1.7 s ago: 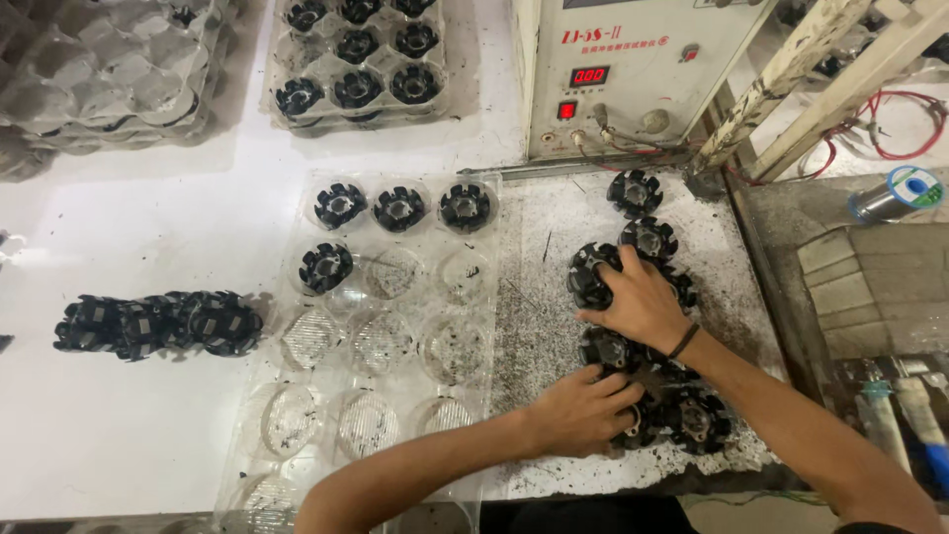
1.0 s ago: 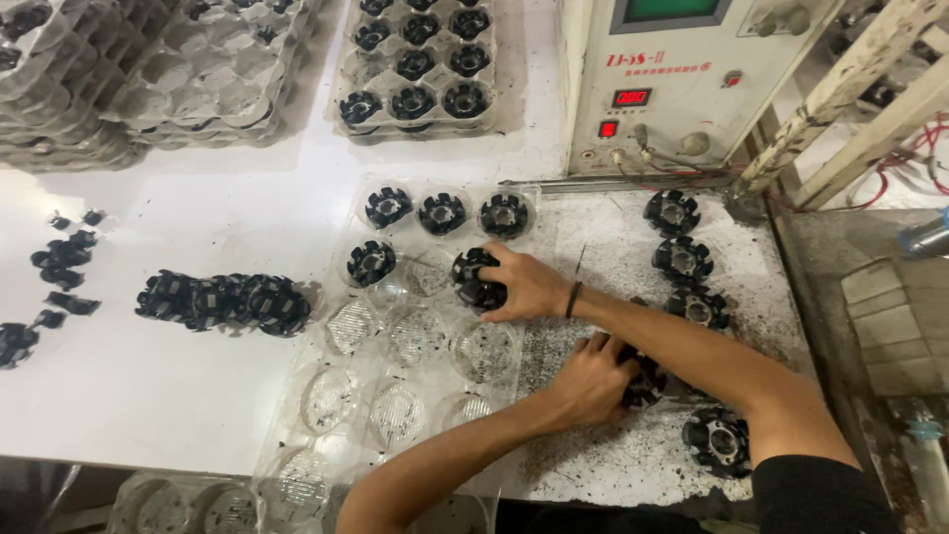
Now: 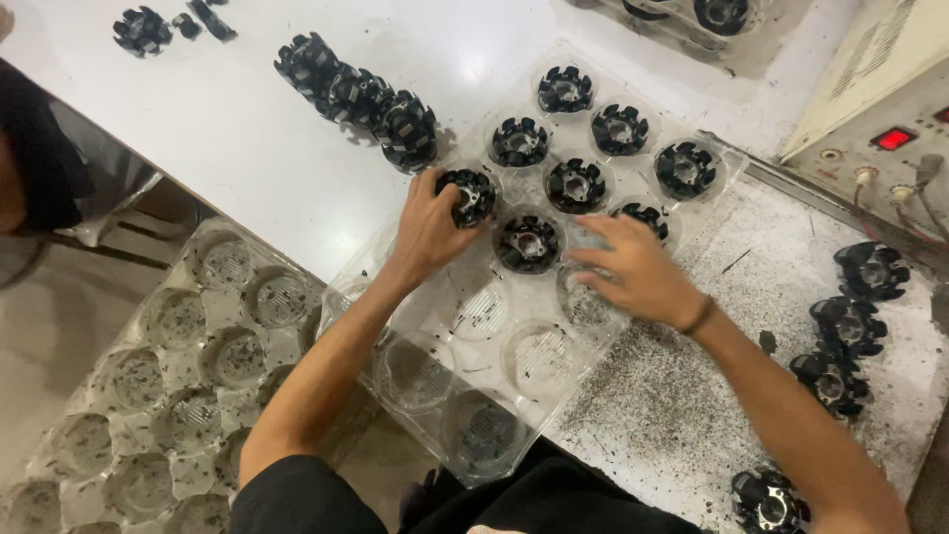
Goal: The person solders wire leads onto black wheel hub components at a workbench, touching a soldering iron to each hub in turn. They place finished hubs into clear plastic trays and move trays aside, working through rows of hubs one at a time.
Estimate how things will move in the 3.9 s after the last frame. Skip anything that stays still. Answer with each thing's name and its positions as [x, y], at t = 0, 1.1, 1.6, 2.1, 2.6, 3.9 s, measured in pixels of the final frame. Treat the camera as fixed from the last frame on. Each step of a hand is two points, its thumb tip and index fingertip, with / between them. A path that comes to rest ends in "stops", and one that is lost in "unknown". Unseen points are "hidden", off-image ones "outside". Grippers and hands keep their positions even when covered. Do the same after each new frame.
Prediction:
black wheel hub: [770, 504] [770, 504] [770, 504] outside [495, 301] [485, 298]
black wheel hub: hidden [777, 433] [768, 439] [756, 523] [488, 287] [367, 304]
black wheel hub: [870, 270] [855, 346] [867, 358] [853, 354] [797, 329] [430, 364]
black wheel hub: [847, 325] [836, 355] [854, 363] [834, 360] [778, 335] [561, 336]
black wheel hub: [829, 383] [829, 383] [844, 371] [818, 365] [759, 341] [605, 287]
left hand: [483, 225]/[456, 208] [461, 259]/[427, 231] [712, 448]/[765, 444] [708, 528]/[762, 530] [514, 328]/[493, 294] [375, 354]/[339, 342]
right hand: [588, 275]/[583, 256] [785, 363]/[833, 365] [780, 379]/[856, 363] [772, 380]/[837, 376] [723, 366]/[755, 337] [491, 395]/[458, 364]

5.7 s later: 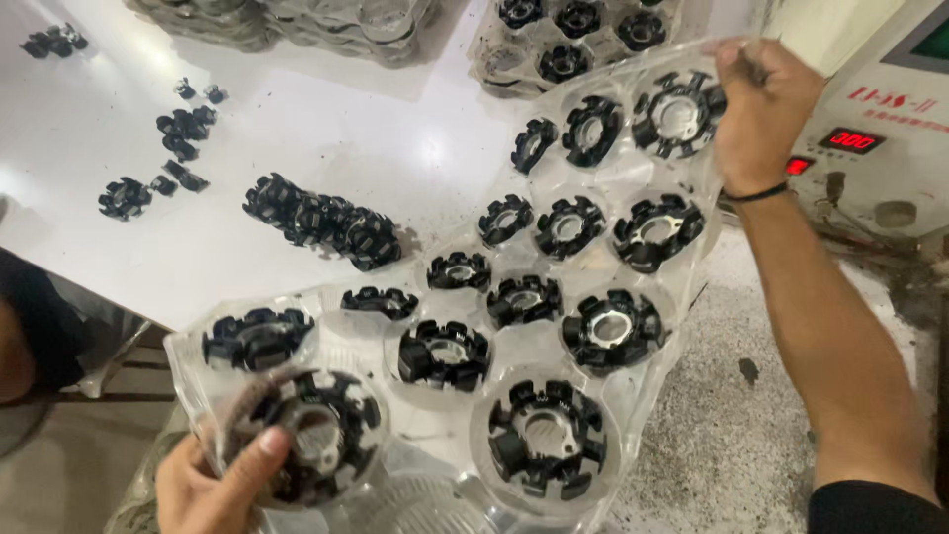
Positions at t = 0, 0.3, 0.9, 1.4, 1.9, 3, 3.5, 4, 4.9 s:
clear plastic tray: [497, 304] [515, 99] [556, 37] outside [618, 1] stops
black wheel hub: [534, 144] outside outside outside hidden hidden hidden hidden outside
black wheel hub: [592, 129] outside outside outside hidden hidden hidden hidden outside
black wheel hub: [678, 114] outside [708, 12] outside hidden hidden hidden hidden hidden
black wheel hub: [506, 220] [529, 35] outside outside hidden hidden hidden outside outside
black wheel hub: [569, 227] [585, 56] [607, 13] outside hidden hidden hidden outside outside
black wheel hub: [657, 233] [652, 68] [649, 42] outside hidden hidden hidden hidden outside
black wheel hub: [523, 300] [530, 100] [557, 44] outside hidden hidden hidden outside outside
black wheel hub: [458, 271] [477, 66] [516, 12] outside hidden hidden outside stops
black wheel hub: [380, 303] [411, 78] [464, 43] outside stops
black wheel hub: [443, 356] [462, 122] [504, 78] outside stops
black wheel hub: [257, 338] [318, 76] [408, 70] [525, 33] [532, 30] stops
black wheel hub: [308, 430] [374, 130] [445, 96] [592, 39] stops
black wheel hub: [546, 435] [517, 195] [546, 125] outside stops
black wheel hub: [609, 329] [588, 138] [600, 86] outside hidden hidden hidden outside outside
black wheel hub: hidden hidden hidden hidden hidden [691, 305] [740, 320] [761, 298] [756, 298]
black wheel hub: hidden hidden hidden hidden hidden hidden [740, 441] [753, 381] [755, 374]
left hand: [280, 427]/[277, 377] [354, 109]/[352, 108] [437, 67]/[431, 66] [608, 44]/[582, 76] [307, 191]/[258, 169] [569, 185]/[552, 167] [705, 407]/[731, 403] [755, 326]/[756, 301] [738, 327]/[748, 306]
right hand: [726, 51]/[714, 50] outside [641, 30]/outside [602, 102]/[615, 61] [600, 223]/[598, 198] [665, 311]/[686, 305] [736, 424]/[738, 393] [722, 400]/[740, 391] [700, 396]/[732, 383]

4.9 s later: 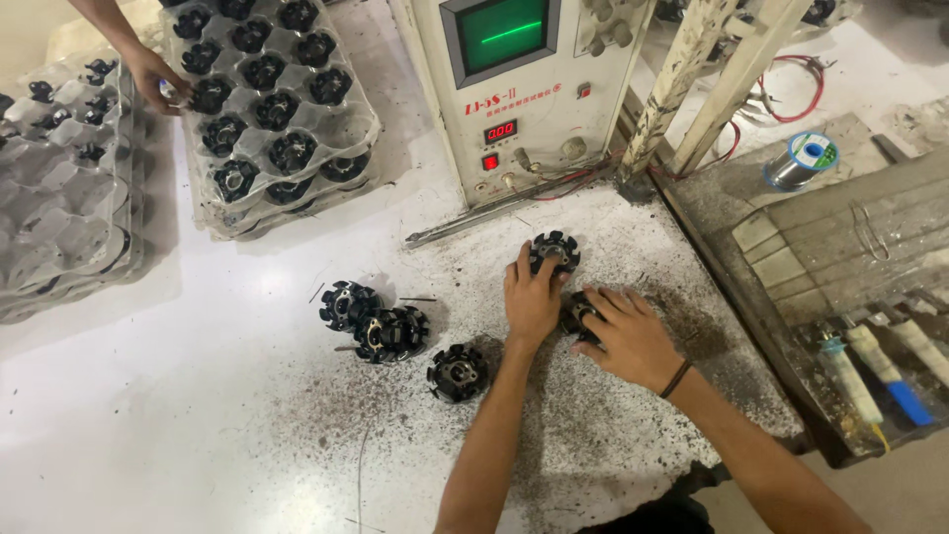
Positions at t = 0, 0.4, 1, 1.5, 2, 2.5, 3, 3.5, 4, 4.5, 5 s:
black wheel hub: [458, 369] [458, 369] [458, 369] [457, 365] [619, 372] [614, 352] [618, 344] stops
black wheel hub: [458, 381] [458, 381] [458, 381] [458, 381] [458, 381] [456, 370] [640, 416] [645, 398] [642, 407] stops
black wheel hub: hidden hidden hidden hidden hidden [394, 332] [394, 332] [394, 332] [524, 347] [512, 284] [512, 278]
black wheel hub: [391, 332] [391, 332] [391, 332] [391, 332] [391, 332] [391, 332] [391, 332] [391, 332] [391, 332] [419, 328] [540, 344]
left hand: [564, 277]/[557, 258] [550, 279]/[544, 259] [553, 265]/[534, 229] [479, 365]/[454, 367] [619, 373]/[608, 345] [501, 367]/[463, 366] [654, 462]/[640, 419] [489, 339]/[455, 321] [533, 375]/[525, 357] [463, 341]/[446, 329] [527, 301]/[515, 276]
right hand: [577, 348]/[590, 319] [559, 345]/[572, 322] [559, 334]/[572, 306] [572, 329]/[581, 304] [634, 389]/[615, 355] [623, 394]/[624, 362] [639, 401]/[635, 376] [649, 448]/[656, 414] [557, 387]/[551, 349] [525, 310]/[528, 291] [544, 375]/[557, 347]

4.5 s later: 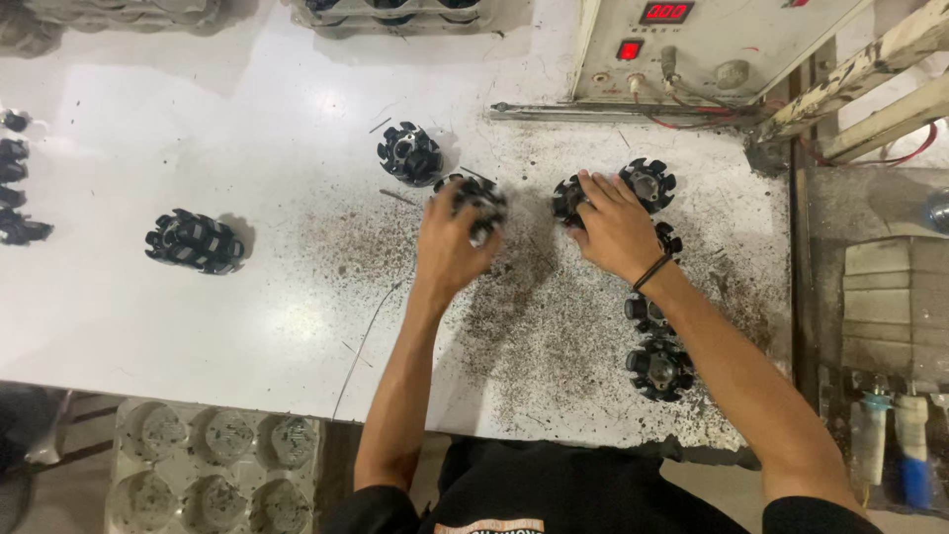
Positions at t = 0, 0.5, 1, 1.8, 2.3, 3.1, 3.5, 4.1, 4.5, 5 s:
black wheel hub: [472, 205] [581, 273] [583, 250] stops
black wheel hub: [455, 202] [455, 202] [473, 221] [587, 311] stops
black wheel hub: [408, 151] [408, 151] [408, 151] [408, 151] [457, 222] [592, 371] stops
black wheel hub: hidden hidden hidden [410, 158] [458, 232] [460, 238] [525, 276] [526, 210] stops
black wheel hub: [173, 237] [173, 237] [173, 237] [173, 237] [173, 237] [173, 237] [173, 237] [311, 220] [521, 283] [524, 267]
black wheel hub: [196, 242] [196, 242] [196, 242] [196, 242] [196, 242] [196, 242] [196, 242] [322, 226] [375, 225] [375, 225]
black wheel hub: [220, 248] [220, 248] [220, 248] [220, 248] [220, 248] [220, 248] [220, 248] [329, 233] [378, 234] [378, 234]
left hand: [503, 237]/[491, 218] [582, 225]/[583, 196] [493, 250]/[482, 228] [489, 174]/[460, 141] [461, 258]/[457, 226] [520, 281]/[508, 249] [362, 227]/[330, 201] [347, 232]/[323, 218] [515, 307]/[527, 281] [471, 228]/[454, 200]
right hand: [576, 234]/[587, 216] [565, 301]/[590, 283] [573, 281]/[593, 261] [572, 343]/[597, 310] [578, 348]/[588, 313] [585, 401]/[601, 370] [522, 306]/[539, 278] [528, 247]/[540, 224] [534, 259]/[537, 233] [518, 309]/[538, 272]

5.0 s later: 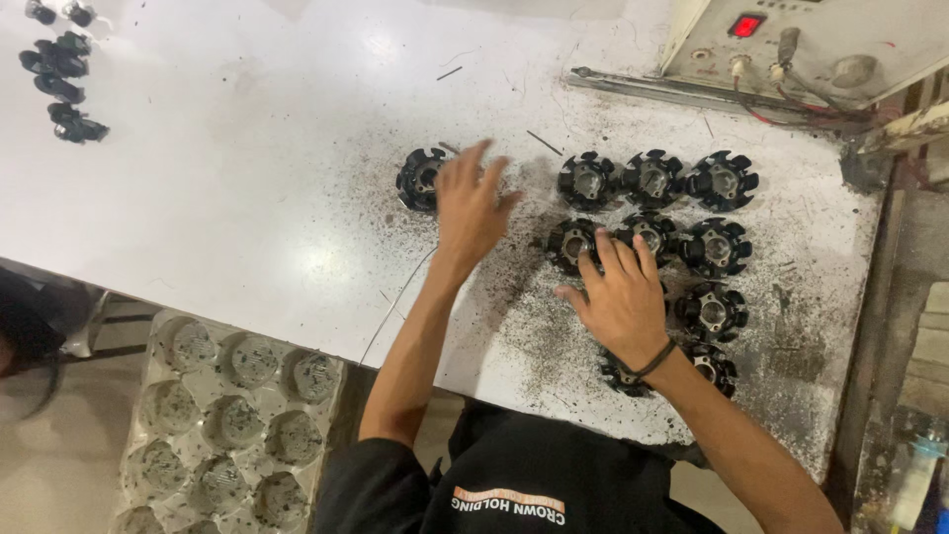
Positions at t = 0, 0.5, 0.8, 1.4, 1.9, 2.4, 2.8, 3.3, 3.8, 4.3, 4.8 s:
soldering iron with teal collar: [916, 478] [916, 478] [916, 478] [916, 478] [916, 478] [916, 478] [880, 462] [793, 520] [687, 383] [653, 453] [638, 454]
thin solder wire: [393, 301] [393, 301] [393, 301] [393, 301] [393, 301] [378, 314] hidden hidden hidden [438, 377] hidden
black wheel hub: [424, 178] [538, 287] [554, 300] [560, 302] stops
black wheel hub: [429, 188] [429, 188] [426, 184] [558, 376] [545, 366] [554, 364] stops
left hand: [521, 198]/[509, 165] [557, 307]/[533, 282] [452, 216]/[425, 192] [545, 408]/[556, 374] [548, 333]/[556, 303] [423, 242]/[429, 236] [400, 227]/[400, 228] [644, 419]/[657, 426] [665, 400]/[677, 403] [501, 377]/[529, 360] [522, 392]/[531, 376]
right hand: [558, 288]/[584, 253] [572, 279]/[585, 248] [557, 336]/[566, 302] [571, 354]/[571, 327] [543, 405]/[547, 369] [779, 414]/[788, 413] [833, 474]/[876, 487] outside [634, 471]/[682, 420] [644, 451]/[631, 428] [622, 449]/[615, 424]

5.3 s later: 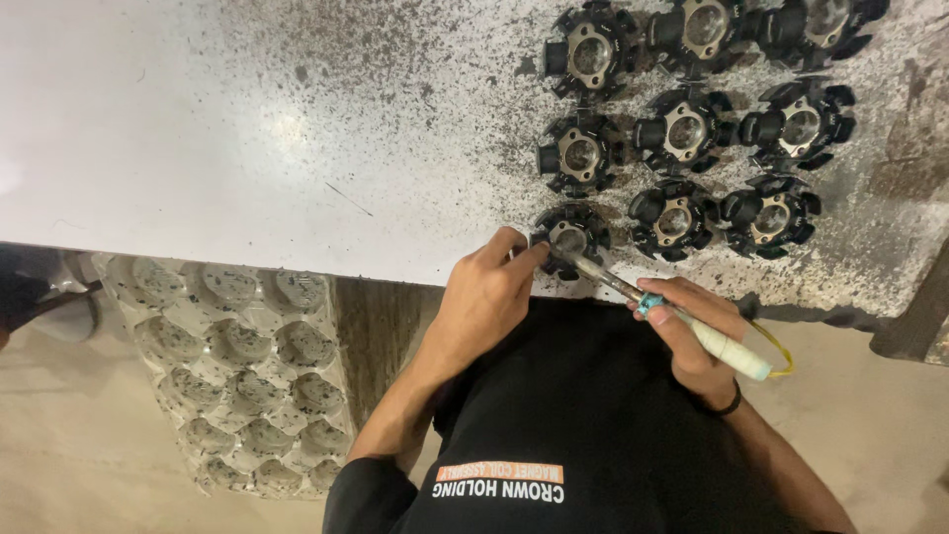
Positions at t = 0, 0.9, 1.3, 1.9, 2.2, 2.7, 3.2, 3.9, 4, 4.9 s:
soldering iron with teal collar: [676, 319] [677, 322] [678, 321] [691, 301] [691, 247] [692, 239] [684, 244] [687, 243] [691, 241] [703, 156]
left hand: [528, 268]/[547, 246] [536, 266]/[547, 245] [535, 268]/[545, 247] [534, 204]/[544, 186] [548, 171]/[553, 155] [549, 186]/[556, 165] [541, 188]/[556, 163] [544, 178]/[554, 161] [543, 176]/[554, 161] [533, 66]/[569, 21]
right hand: [655, 311]/[644, 282] [660, 313]/[651, 283] [662, 311]/[653, 281] [677, 287]/[669, 256] [675, 231]/[668, 205] [678, 223]/[666, 200] [671, 231]/[661, 207] [673, 230]/[664, 204] [673, 230]/[665, 205] [688, 140]/[683, 113]

